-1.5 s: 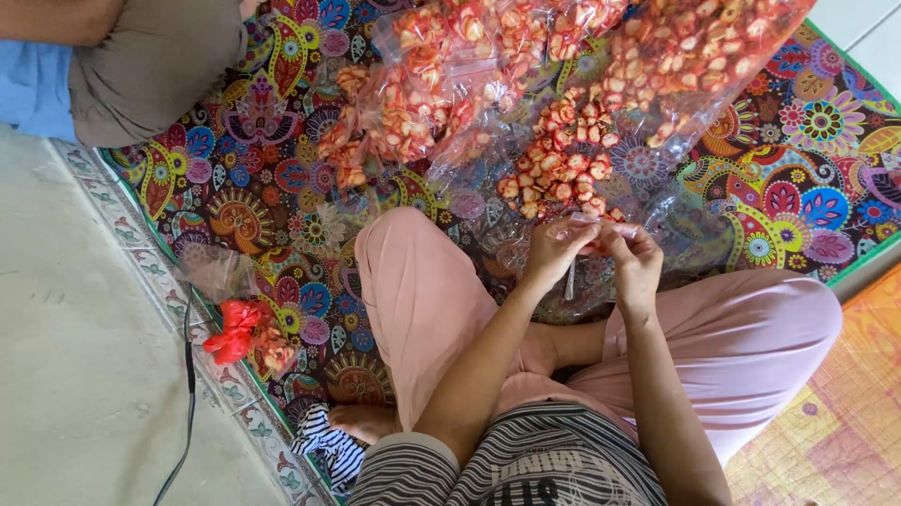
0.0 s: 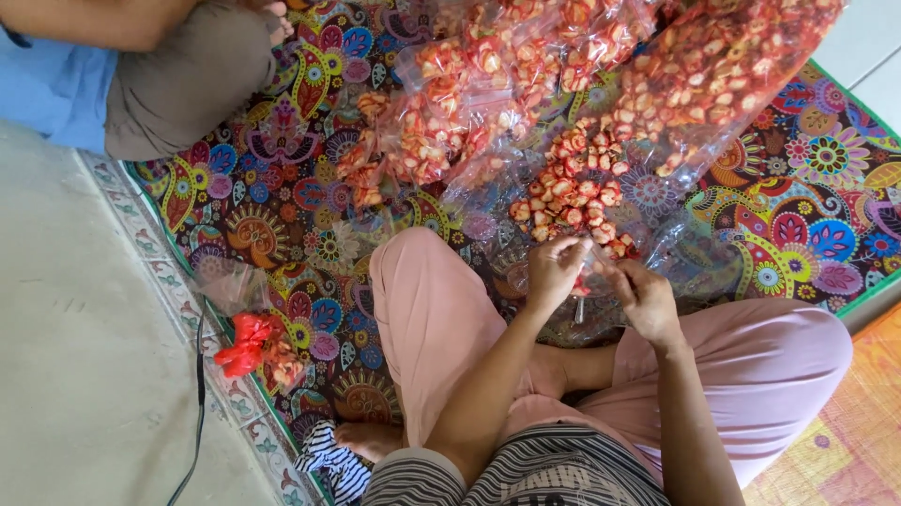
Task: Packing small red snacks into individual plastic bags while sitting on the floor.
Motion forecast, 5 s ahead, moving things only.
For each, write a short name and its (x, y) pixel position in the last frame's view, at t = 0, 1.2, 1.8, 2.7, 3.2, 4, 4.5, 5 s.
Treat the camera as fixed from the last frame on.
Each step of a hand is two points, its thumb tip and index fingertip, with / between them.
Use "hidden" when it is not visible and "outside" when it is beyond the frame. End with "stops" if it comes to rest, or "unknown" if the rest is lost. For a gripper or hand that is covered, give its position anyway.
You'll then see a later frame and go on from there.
small clear bag of red snacks: (591, 270) (398, 128) hidden hidden hidden hidden hidden hidden
small clear snack bag: (366, 232) (366, 232) (353, 227) (586, 238) (601, 240) (593, 247) (573, 240) (548, 235)
left hand: (592, 244)/(591, 250) (419, 125)/(396, 124) (374, 226)/(374, 227) (580, 250)/(580, 237) (599, 255)/(594, 244) (592, 263)/(597, 241) (553, 230)/(558, 229) (570, 228)/(566, 217)
right hand: (611, 271)/(610, 283) (659, 256)/(646, 273) (656, 252)/(646, 268) (589, 254)/(594, 252) (609, 259)/(605, 258) (612, 258)/(611, 252) (596, 269)/(603, 236) (575, 271)/(576, 267)

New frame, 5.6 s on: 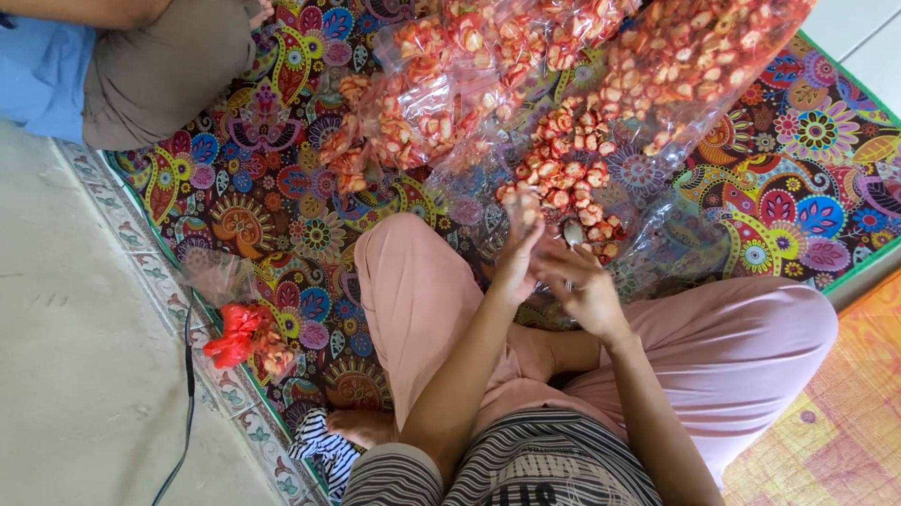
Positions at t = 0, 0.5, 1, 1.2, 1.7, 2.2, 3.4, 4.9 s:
small clear snack bag: (522, 222) (474, 218) (476, 215) (478, 216) (475, 220) (477, 222) (531, 188) (523, 187)
metal spoon: (574, 245) (574, 251) (609, 239) (607, 221) (563, 161) (640, 174) (626, 194) (626, 169)
left hand: (540, 215)/(524, 198) (479, 213)/(488, 206) (484, 211)/(489, 206) (487, 214)/(493, 215) (484, 215)/(493, 220) (487, 219)/(494, 213) (500, 157)/(524, 172) (502, 166)/(523, 175)
right hand: (543, 275)/(533, 269) (567, 285)/(583, 283) (619, 246)/(622, 251) (638, 221)/(634, 220) (574, 158)/(572, 155) (671, 176)/(675, 174) (671, 190)/(672, 185) (672, 193)/(667, 176)

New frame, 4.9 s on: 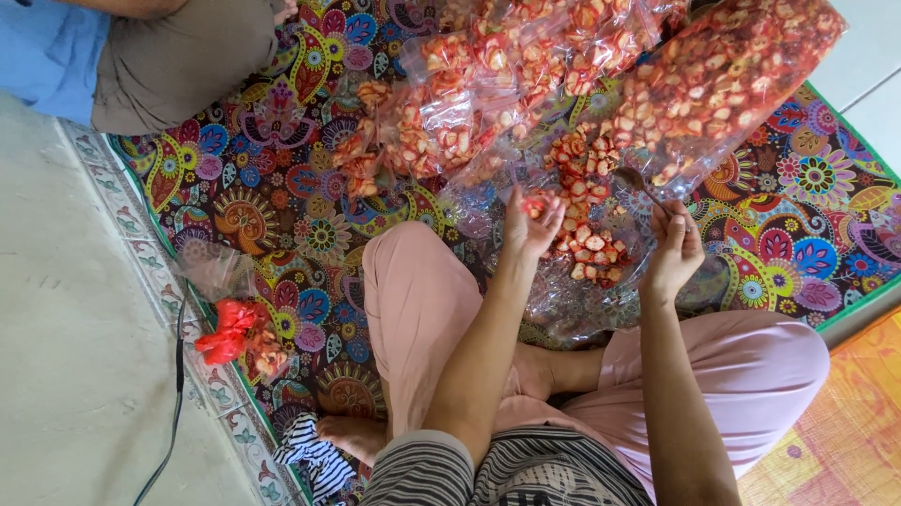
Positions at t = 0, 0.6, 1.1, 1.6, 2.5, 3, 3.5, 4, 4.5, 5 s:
small clear snack bag: (532, 202) (526, 206) (535, 208) (545, 211) (532, 213) (552, 227) (592, 240) stops
metal spoon: (646, 191) (616, 210) (632, 214) (573, 219) (581, 264) (581, 271) (582, 278) stops
left hand: (513, 180)/(533, 191) (501, 184)/(528, 198) (515, 188)/(533, 204) (530, 183)/(544, 196) (540, 211)/(537, 208) (581, 225)/(561, 219) (573, 239)/(555, 210) (599, 234)/(593, 227) (601, 222)/(598, 219) (603, 223)/(599, 219)
right hand: (682, 218)/(678, 202) (641, 213)/(636, 204) (671, 217)/(667, 205) (601, 244)/(588, 238) (579, 301)/(574, 288) (572, 267)/(580, 258) (619, 231)/(619, 231) (626, 225)/(635, 208) (631, 233)/(630, 236) (623, 235)/(622, 238)

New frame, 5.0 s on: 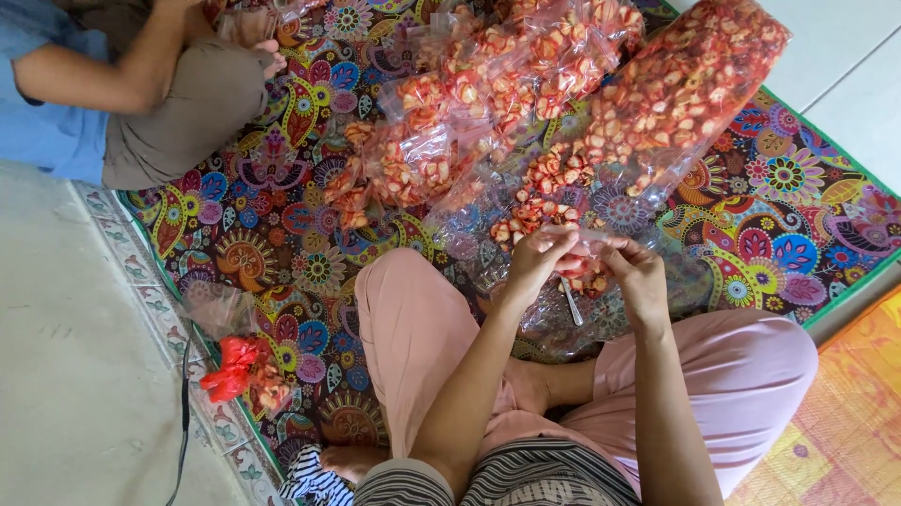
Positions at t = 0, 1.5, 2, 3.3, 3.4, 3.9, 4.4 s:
small clear snack bag: (579, 254) (582, 257) (582, 267) (363, 179) (341, 178) (348, 199) (348, 199)
stack of empty clear plastic bags: (220, 308) (220, 308) (220, 308) (220, 308) (220, 308) (216, 310) (252, 244)
left hand: (578, 234)/(575, 231) (581, 243)/(578, 242) (586, 248)/(583, 252) (353, 172)/(342, 160) (344, 178)/(311, 157) (269, 306)/(194, 314) (268, 274)/(271, 263)
right hand: (596, 245)/(595, 248) (599, 251)/(596, 256) (579, 258)/(574, 260) (608, 281)/(605, 302) (610, 281)/(608, 295) (616, 289)/(612, 303) (613, 288)/(611, 298)

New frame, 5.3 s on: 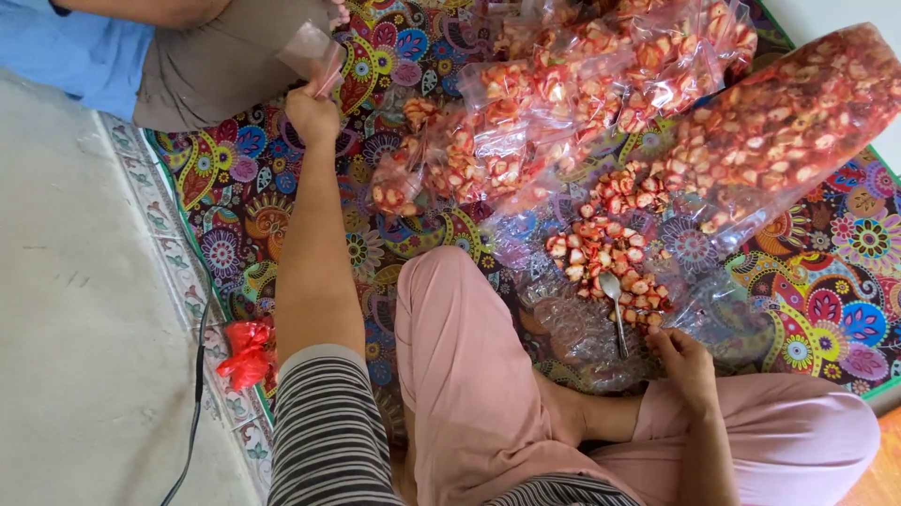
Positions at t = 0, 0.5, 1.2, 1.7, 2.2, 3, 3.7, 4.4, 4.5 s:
stack of empty clear plastic bags: (313, 56) (341, 64) (454, 198) (459, 226) (451, 226) (440, 235) stops
left hand: (318, 97)/(322, 85) (351, 101)/(346, 90) (427, 222)/(442, 217) (421, 229)/(436, 234) (426, 218)/(424, 218) (577, 309)/(590, 322) (344, 222)/(348, 204) (339, 218)/(346, 200) (339, 215)/(348, 199)

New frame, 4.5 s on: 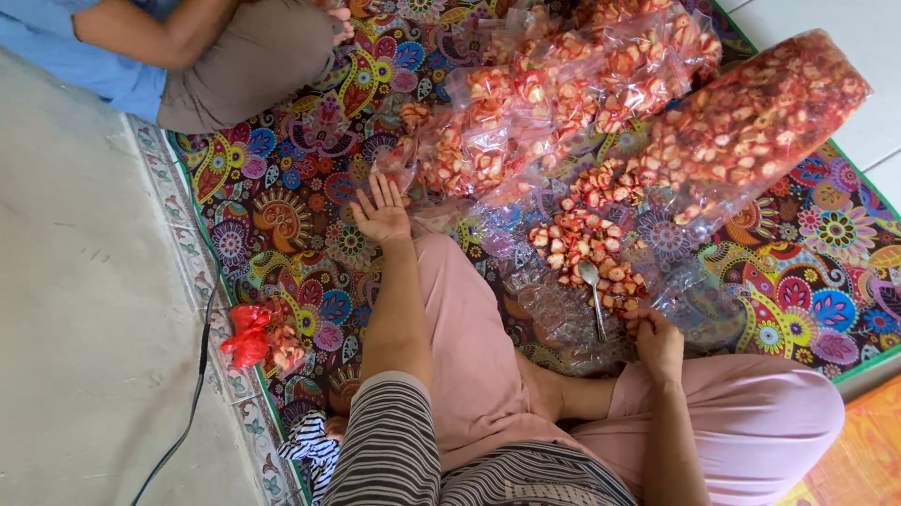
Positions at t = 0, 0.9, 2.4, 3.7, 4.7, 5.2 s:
bundle of empty clear zip bags: hidden hidden (331, 120) (334, 179) (419, 199) (418, 211)
left hand: (348, 202)/(357, 190) (354, 187)/(367, 169) (309, 120)/(332, 87) (304, 187)/(334, 153) (422, 215)/(406, 171) (422, 226)/(415, 217)

